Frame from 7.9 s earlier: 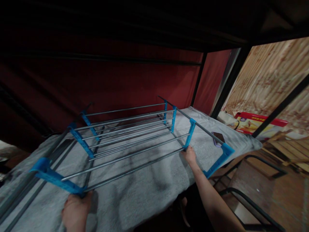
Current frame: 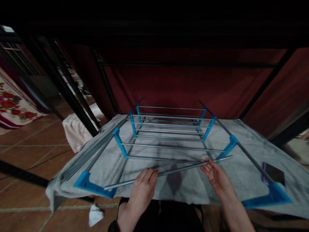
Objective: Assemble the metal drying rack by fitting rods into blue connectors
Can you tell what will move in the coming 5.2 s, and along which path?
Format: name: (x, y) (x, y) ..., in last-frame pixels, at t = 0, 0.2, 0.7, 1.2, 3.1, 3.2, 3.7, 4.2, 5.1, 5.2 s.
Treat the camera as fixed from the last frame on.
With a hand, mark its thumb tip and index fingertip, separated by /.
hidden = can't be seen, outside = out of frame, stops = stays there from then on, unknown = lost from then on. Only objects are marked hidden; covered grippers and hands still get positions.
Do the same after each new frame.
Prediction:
silver metal rod: (171, 171) (175, 172) (165, 174) (166, 174) (167, 176) (167, 176) (166, 175) stops
silver metal rod: hidden hidden hidden hidden (166, 138) (165, 136) (156, 129) (166, 145) (172, 148) (170, 147)
left hand: (153, 179)/(159, 174) (151, 178)/(159, 175) (148, 177)/(152, 174) (154, 177)/(157, 172) (156, 182)/(160, 174) (156, 182)/(160, 174) (155, 178)/(160, 171) (153, 171)/(161, 166) (148, 155)/(158, 147) (149, 152)/(157, 145)
right hand: (208, 161)/(206, 161) (204, 168)/(203, 167) (197, 175)/(196, 177) (193, 178)/(191, 179) (163, 141)/(161, 142) (164, 140)/(161, 140) (166, 133)/(161, 133) (164, 149)/(160, 148) (165, 152)/(161, 149) (167, 151)/(162, 146)

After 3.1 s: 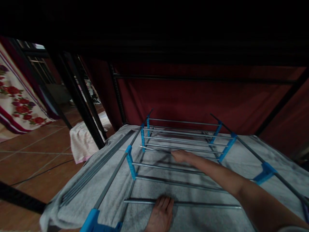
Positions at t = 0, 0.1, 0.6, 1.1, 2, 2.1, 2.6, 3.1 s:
silver metal rod: (179, 155) (179, 152) (173, 147) (187, 170) (193, 173) (192, 172) (192, 166) (189, 164)
left hand: (169, 213)/(174, 201) (168, 212)/(173, 201) (169, 208)/(175, 198) (172, 204)/(188, 202) (166, 180)/(177, 171) (167, 177)/(176, 168) (172, 168)/(176, 161) (172, 163)/(175, 159)
right hand: (176, 159)/(173, 160) (177, 157)/(174, 157) (185, 153)/(179, 153) (186, 174)/(180, 172) (187, 179)/(181, 173) (189, 177)/(182, 170) (183, 161)/(171, 155) (138, 161)/(134, 159)

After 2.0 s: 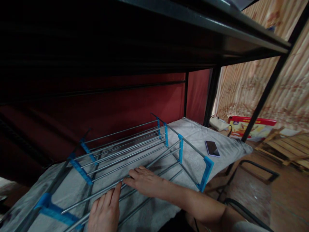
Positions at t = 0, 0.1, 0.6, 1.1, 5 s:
silver metal rod: (138, 174) (136, 174) (133, 169) (132, 169) (137, 170)
left hand: (111, 201)/(121, 183) (111, 197)/(120, 182) (115, 185)/(120, 175) (115, 180)/(121, 172) (72, 216)/(69, 217)
right hand: (131, 184)/(126, 183) (132, 181)/(126, 179) (120, 171)/(108, 174) (64, 208)/(57, 211) (73, 220)/(66, 221)

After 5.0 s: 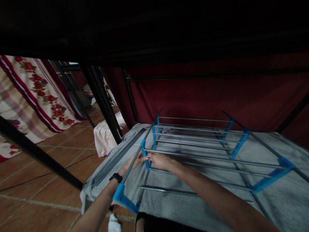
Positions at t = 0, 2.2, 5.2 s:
silver metal rod: (196, 159) (196, 152) (198, 153)
left hand: (150, 158)/(148, 157) (152, 148)/(149, 141) unknown
right hand: (150, 161)/(146, 158) (158, 151)/(155, 151) (246, 201)/(241, 188)

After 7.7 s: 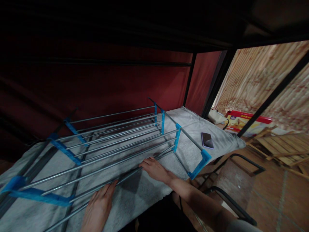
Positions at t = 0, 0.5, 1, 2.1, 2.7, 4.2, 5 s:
metal rack frame with blue connectors: (130, 144) (130, 144) (130, 144) (127, 150) (129, 148) (130, 144) (131, 145)
silver metal rod: (128, 177) (128, 175) (130, 174) (130, 167) (133, 169) (132, 163) (135, 160)
silver metal rod: (125, 150) (125, 150) (125, 150) (125, 150) (125, 150) (125, 150) (132, 153)
right hand: (143, 169)/(140, 169) (124, 179)/(117, 177) (67, 218)/(63, 217) (72, 199)/(67, 203) (71, 201)/(75, 201) (158, 173)/(151, 167) (182, 134)/(180, 127)

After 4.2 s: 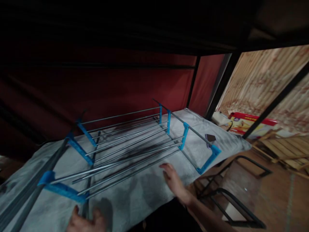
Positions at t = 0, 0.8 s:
left hand: (96, 205)/(77, 201) (151, 150)/(159, 142)
right hand: (166, 173)/(158, 168) (188, 135)/(186, 129)

